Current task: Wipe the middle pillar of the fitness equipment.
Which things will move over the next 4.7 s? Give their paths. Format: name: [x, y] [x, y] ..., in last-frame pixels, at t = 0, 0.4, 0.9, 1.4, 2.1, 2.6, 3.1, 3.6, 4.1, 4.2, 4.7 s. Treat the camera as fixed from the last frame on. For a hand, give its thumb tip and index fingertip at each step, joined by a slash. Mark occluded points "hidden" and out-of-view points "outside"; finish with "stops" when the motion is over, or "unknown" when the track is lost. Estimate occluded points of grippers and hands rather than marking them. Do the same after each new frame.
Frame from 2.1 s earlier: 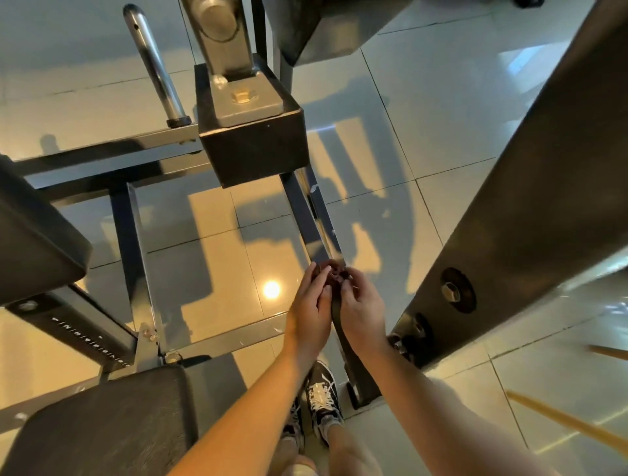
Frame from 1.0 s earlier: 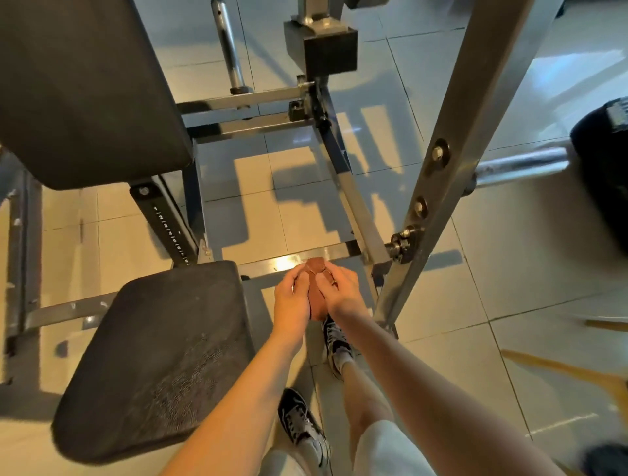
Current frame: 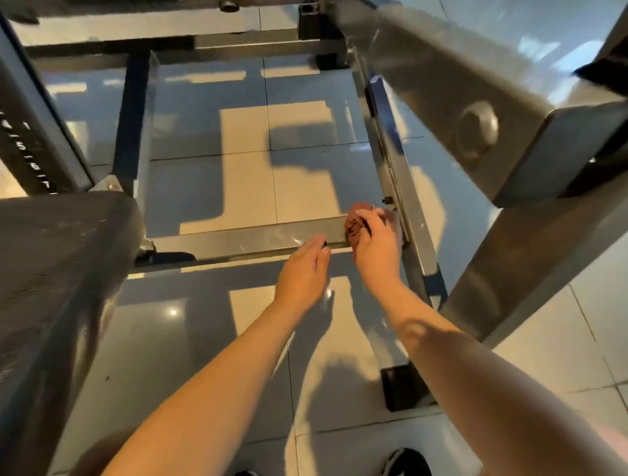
reddish-brown cleaning cloth: [358, 224] [340, 230] [367, 225] [360, 230] [346, 239] [310, 255] [311, 254] [301, 255] [282, 252] [277, 243] [248, 242]
left hand: [325, 250]/[323, 237] [321, 249]/[321, 233] [321, 248]/[320, 231] [320, 248]/[320, 231] [319, 248]/[320, 231] [286, 261]/[282, 242] [269, 262]/[269, 244] [247, 265]/[241, 246] [227, 268]/[224, 252] [227, 268]/[224, 251] [221, 265]/[219, 248]
right hand: [366, 234]/[355, 218] [349, 243]/[350, 221] [367, 242]/[375, 220] [361, 239]/[366, 227] [355, 235]/[359, 218] [325, 244]/[320, 228] [327, 236]/[326, 223] [298, 241]/[298, 225] [275, 250]/[269, 237] [256, 252]/[250, 237] [226, 250]/[219, 238]

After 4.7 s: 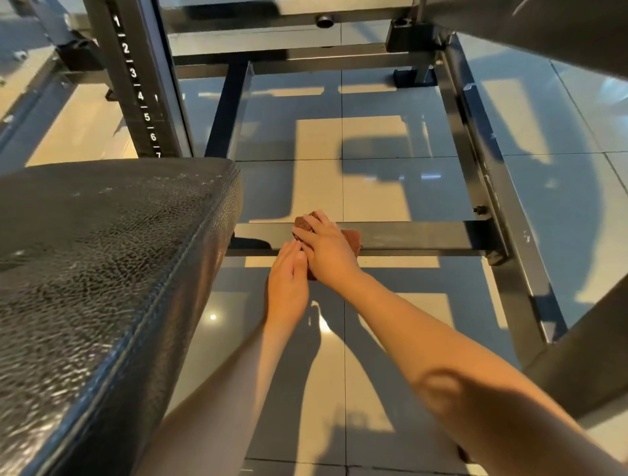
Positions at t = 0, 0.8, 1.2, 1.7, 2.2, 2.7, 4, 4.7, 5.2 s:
reddish-brown cleaning cloth: [324, 238] [405, 244] [335, 254] [367, 262] [423, 241] [525, 324] hidden hidden hidden
left hand: [297, 256]/[295, 240] [340, 257]/[338, 238] [305, 268]/[301, 248] [318, 257]/[312, 240] [381, 250]/[375, 234] [525, 283]/[525, 267] unknown
right hand: [302, 242]/[295, 230] [390, 240]/[384, 228] [334, 254]/[320, 240] [371, 240]/[364, 227] [427, 241]/[420, 228] [548, 293]/[520, 263] unknown

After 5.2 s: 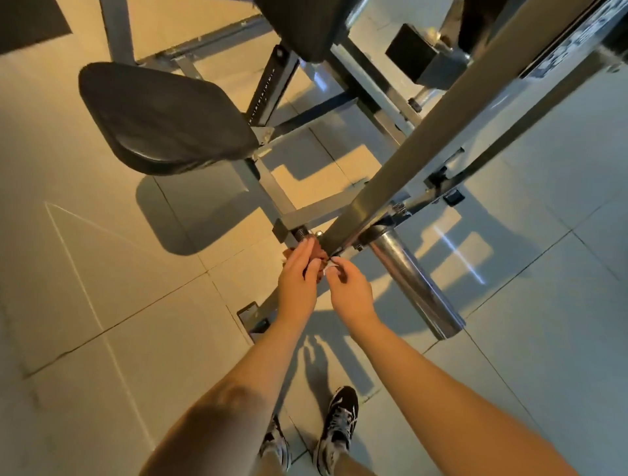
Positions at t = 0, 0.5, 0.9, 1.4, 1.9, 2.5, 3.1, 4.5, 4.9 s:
reddish-brown cleaning cloth: [314, 257] [312, 263] [320, 270] [312, 276] [315, 277] [299, 267] [284, 290] [267, 302] [271, 301]
left hand: [309, 259]/[308, 237] [313, 267]/[312, 247] [313, 261]/[310, 242] [312, 259]/[309, 244] [288, 253]/[300, 250] [282, 263]/[296, 260] [273, 276]/[287, 278] [259, 292]/[273, 289] [260, 291]/[270, 295]
right hand: [332, 268]/[326, 264] [335, 262]/[335, 260] [337, 259]/[334, 256] [329, 266]/[324, 261] [326, 279]/[328, 271] [300, 268]/[307, 264] [285, 293]/[287, 286] [274, 301]/[276, 293] [269, 299]/[273, 290]

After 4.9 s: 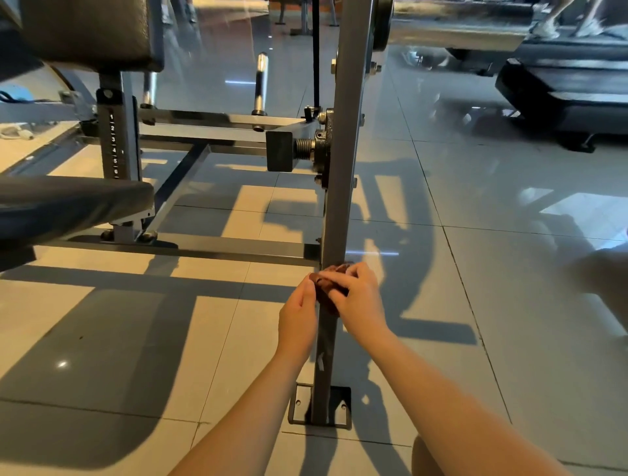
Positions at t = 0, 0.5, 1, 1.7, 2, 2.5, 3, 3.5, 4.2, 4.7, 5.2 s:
reddish-brown cleaning cloth: [331, 286] [326, 300] [320, 287] [320, 310] [318, 349] [320, 368] [320, 365] [321, 362] [323, 383] [328, 363] [329, 343]
left hand: [310, 282]/[325, 275] [314, 301]/[323, 288] [306, 283]/[306, 262] [315, 290]/[319, 274] [315, 338]/[319, 318] [312, 367]/[315, 348] [314, 361]/[313, 348] [319, 347]/[313, 343] [321, 374]/[314, 372] [324, 349]/[316, 345] [329, 327]/[318, 323]
right hand: [328, 285]/[320, 271] [327, 292]/[320, 280] [340, 284]/[339, 276] [338, 316]/[340, 303] [337, 330]/[336, 319] [341, 341]/[336, 330] [339, 352]/[338, 339] [339, 353]/[331, 346] [342, 362]/[334, 353] [349, 356]/[343, 346] [348, 349]/[339, 342]

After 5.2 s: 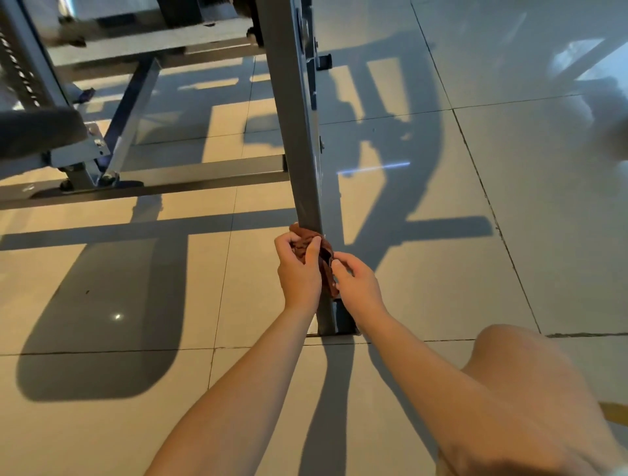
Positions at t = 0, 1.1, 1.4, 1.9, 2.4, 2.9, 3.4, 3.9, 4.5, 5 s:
reddish-brown cleaning cloth: [316, 255] [324, 228] [329, 256] [324, 243] [323, 247] [323, 234] [314, 184] [310, 189] [315, 221] [323, 297]
left hand: [313, 239]/[301, 237] [309, 244]/[304, 219] [310, 247]/[304, 222] [310, 253]/[305, 231] [310, 259]/[305, 238] [309, 258]/[306, 238] [296, 217]/[300, 194] [285, 221]/[291, 205] [290, 244]/[296, 228] [298, 284]/[302, 273]
right hand: [338, 259]/[329, 253] [328, 226]/[326, 218] [336, 243]/[320, 249] [332, 222]/[317, 228] [332, 233]/[324, 221] [320, 235]/[325, 217] [304, 182]/[309, 177] [298, 193]/[298, 183] [311, 217]/[305, 209] [320, 288]/[315, 284]

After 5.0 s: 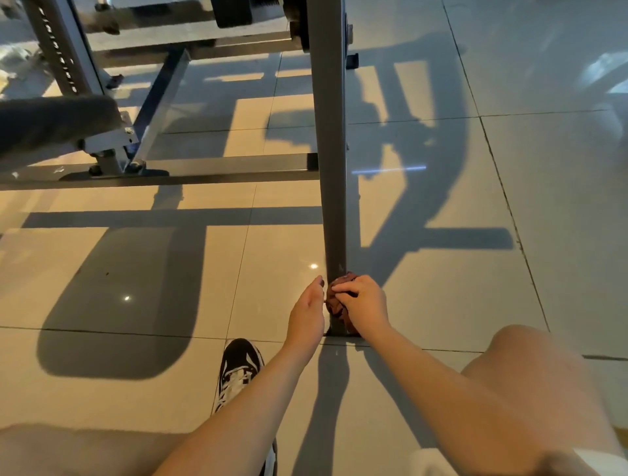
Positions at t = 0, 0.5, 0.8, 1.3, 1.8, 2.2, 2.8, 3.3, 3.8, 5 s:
reddish-brown cleaning cloth: [341, 299] [341, 310] [344, 307] [349, 300] [345, 269] [341, 306] [339, 324] [337, 309] [339, 262] [352, 210]
left hand: [317, 284]/[321, 274] [326, 307]/[331, 293] [332, 300]/[336, 283] [333, 286]/[340, 273] [320, 282]/[326, 267] [321, 296]/[326, 285] [320, 304]/[326, 296] [320, 309]/[329, 296] [325, 276]/[333, 259] [334, 180]/[325, 150]
right hand: [338, 290]/[333, 285] [336, 303]/[332, 298] [347, 289]/[342, 274] [342, 296]/[347, 277] [340, 265]/[339, 256] [338, 296]/[335, 288] [342, 315]/[336, 312] [340, 304]/[339, 300] [343, 253]/[335, 247] [358, 182]/[352, 168]

